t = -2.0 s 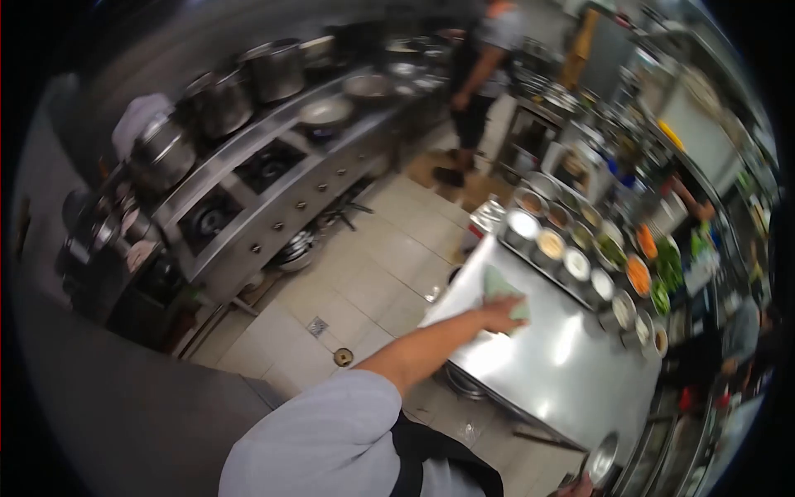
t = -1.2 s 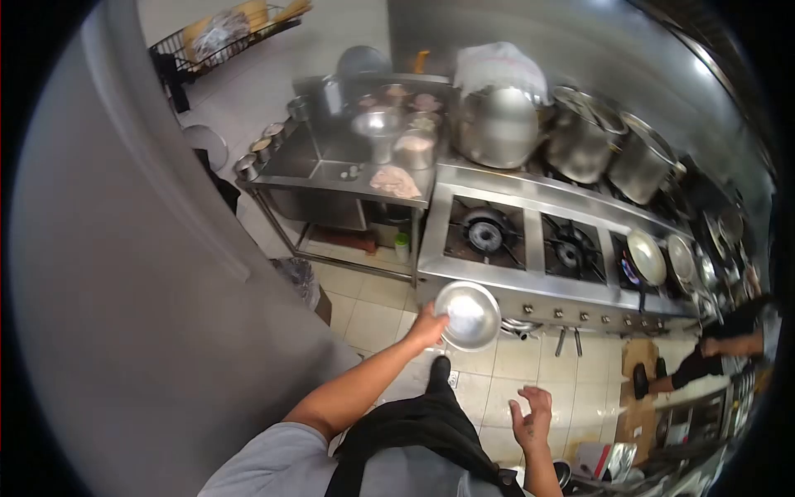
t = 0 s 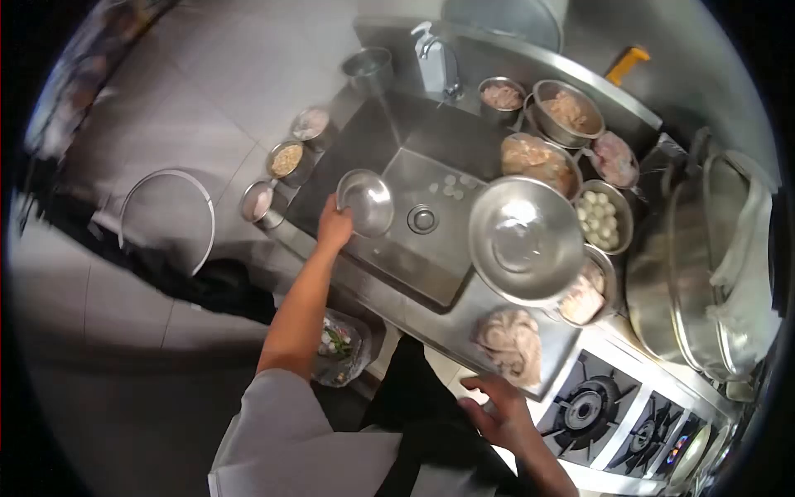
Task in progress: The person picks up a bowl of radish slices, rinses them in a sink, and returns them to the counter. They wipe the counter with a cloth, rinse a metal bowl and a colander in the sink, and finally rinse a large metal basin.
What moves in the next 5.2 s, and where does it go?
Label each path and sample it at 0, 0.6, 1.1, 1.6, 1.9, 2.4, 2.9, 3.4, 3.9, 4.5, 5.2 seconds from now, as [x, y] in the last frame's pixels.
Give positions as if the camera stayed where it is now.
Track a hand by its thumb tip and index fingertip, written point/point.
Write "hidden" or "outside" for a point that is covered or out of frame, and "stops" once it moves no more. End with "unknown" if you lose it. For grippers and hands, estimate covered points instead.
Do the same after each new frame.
small steel bowl: [365, 203] [387, 191] [390, 160] [390, 160] [395, 165] [395, 177] [392, 158] stops
white radish slices: [452, 186] [452, 186] [452, 186] [452, 186] [452, 186] [452, 186] [452, 186] [452, 186] [462, 173] [463, 182] [446, 192]
left hand: [348, 208]/[346, 200] [376, 203]/[376, 201] [409, 179]/[410, 166] [435, 193]/[438, 187] [401, 185]/[399, 177] [383, 197]/[379, 195] [408, 180]/[407, 171] [401, 180]/[399, 174] [410, 185]/[411, 174] [407, 186]/[408, 177] [405, 192]/[406, 184]
right hand: [450, 387]/[456, 367] [422, 198]/[435, 198] [443, 194]/[451, 187] [446, 213]/[455, 207] [451, 210]/[457, 204] [427, 190]/[435, 185] [493, 193]/[499, 187] [466, 191]/[473, 185] [459, 175]/[472, 171] [459, 185]/[468, 180] [438, 197]/[445, 191]

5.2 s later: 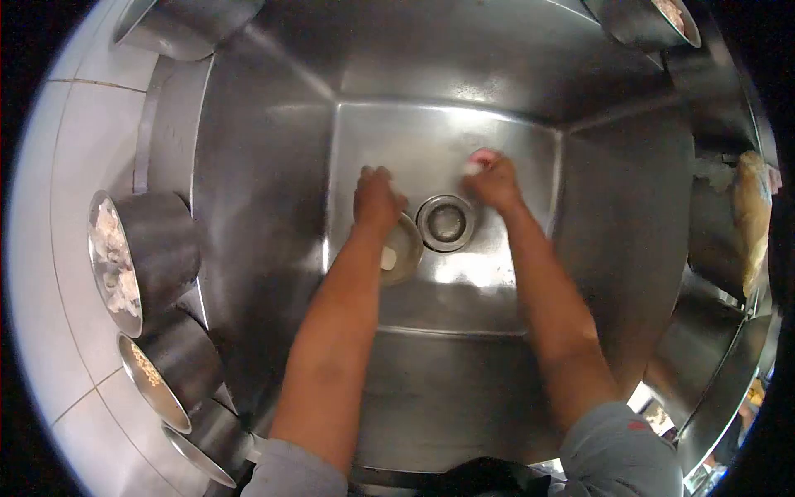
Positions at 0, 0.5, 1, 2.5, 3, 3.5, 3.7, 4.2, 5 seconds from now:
small steel bowl: [394, 248] [390, 258] [503, 313] hidden hidden hidden hidden hidden outside
large steel mixing bowl: [727, 391] [727, 391] [727, 391] hidden hidden hidden [695, 458] [651, 490] outside
white radish slices: [473, 166] [380, 253] [410, 252] hidden hidden hidden outside outside outside
left hand: [396, 194]/[388, 177] [350, 229]/[336, 215] [369, 238]/[365, 222] unknown
right hand: [460, 181]/[467, 164] [490, 188]/[492, 171] [441, 260]/[453, 247] unknown

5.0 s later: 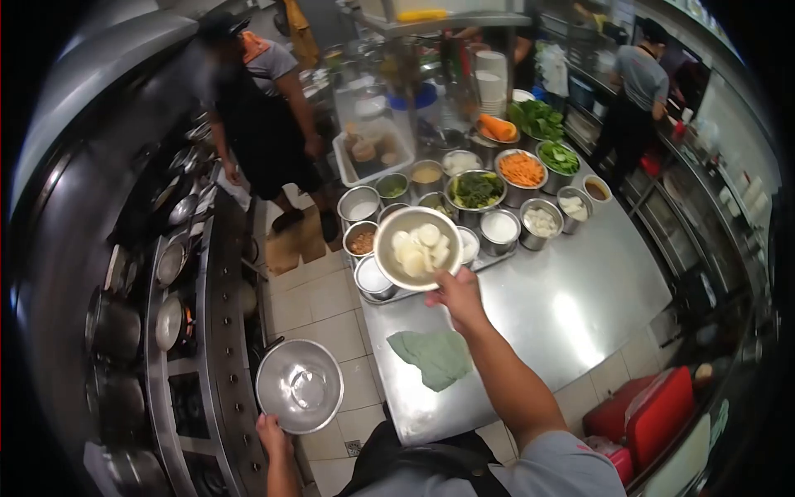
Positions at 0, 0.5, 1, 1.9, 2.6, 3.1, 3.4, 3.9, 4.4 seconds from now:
small steel bowl: [417, 248] [417, 169] hidden hidden hidden hidden hidden hidden hidden
large steel mixing bowl: [299, 385] [272, 457] outside outside outside outside hidden hidden hidden
white radish slices: [420, 250] [416, 170] hidden hidden hidden hidden hidden hidden hidden
left hand: [275, 413]/[274, 416] [273, 488]/[273, 488] outside outside unknown
right hand: [437, 266]/[432, 264] [407, 169]/[411, 163] [348, 199]/[335, 190] outside outside outside outside outside outside

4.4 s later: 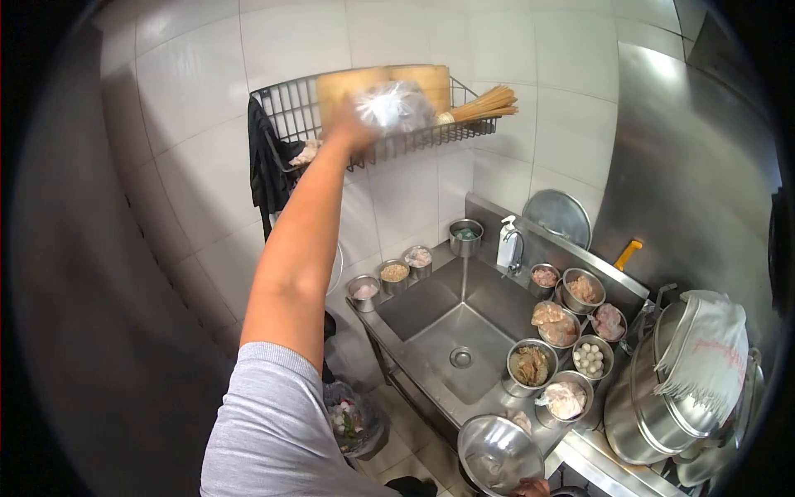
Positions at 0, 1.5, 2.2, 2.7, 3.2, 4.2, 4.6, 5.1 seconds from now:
clear plastic bag: [394, 107] [377, 115] stops
left hand: [378, 126]/[339, 105] [480, 424]/[478, 403] outside unknown

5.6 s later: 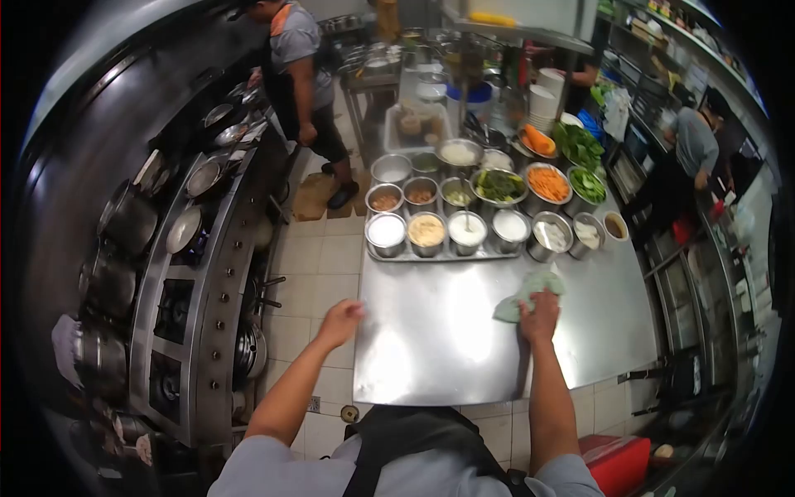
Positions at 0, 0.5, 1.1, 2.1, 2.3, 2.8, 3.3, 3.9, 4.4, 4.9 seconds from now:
green cloth: [530, 296] [430, 323] [544, 330] [544, 330] [544, 330] [544, 330] hidden hidden hidden hidden
left hand: [363, 313]/[363, 306] [324, 343]/[325, 346] [342, 297]/[340, 297] [345, 403]/[341, 401] [345, 403]/[341, 401] [338, 445]/[337, 442] [261, 466]/[267, 471] [129, 393]/[130, 393] [61, 355]/[63, 359] unknown
right hand: [520, 304]/[530, 297] [430, 348]/[436, 330] [551, 280]/[554, 278] [541, 279]/[540, 276] [537, 300]/[536, 296] [465, 352]/[467, 344] [305, 395]/[306, 382] [268, 368]/[273, 355] [221, 329]/[224, 319] unknown

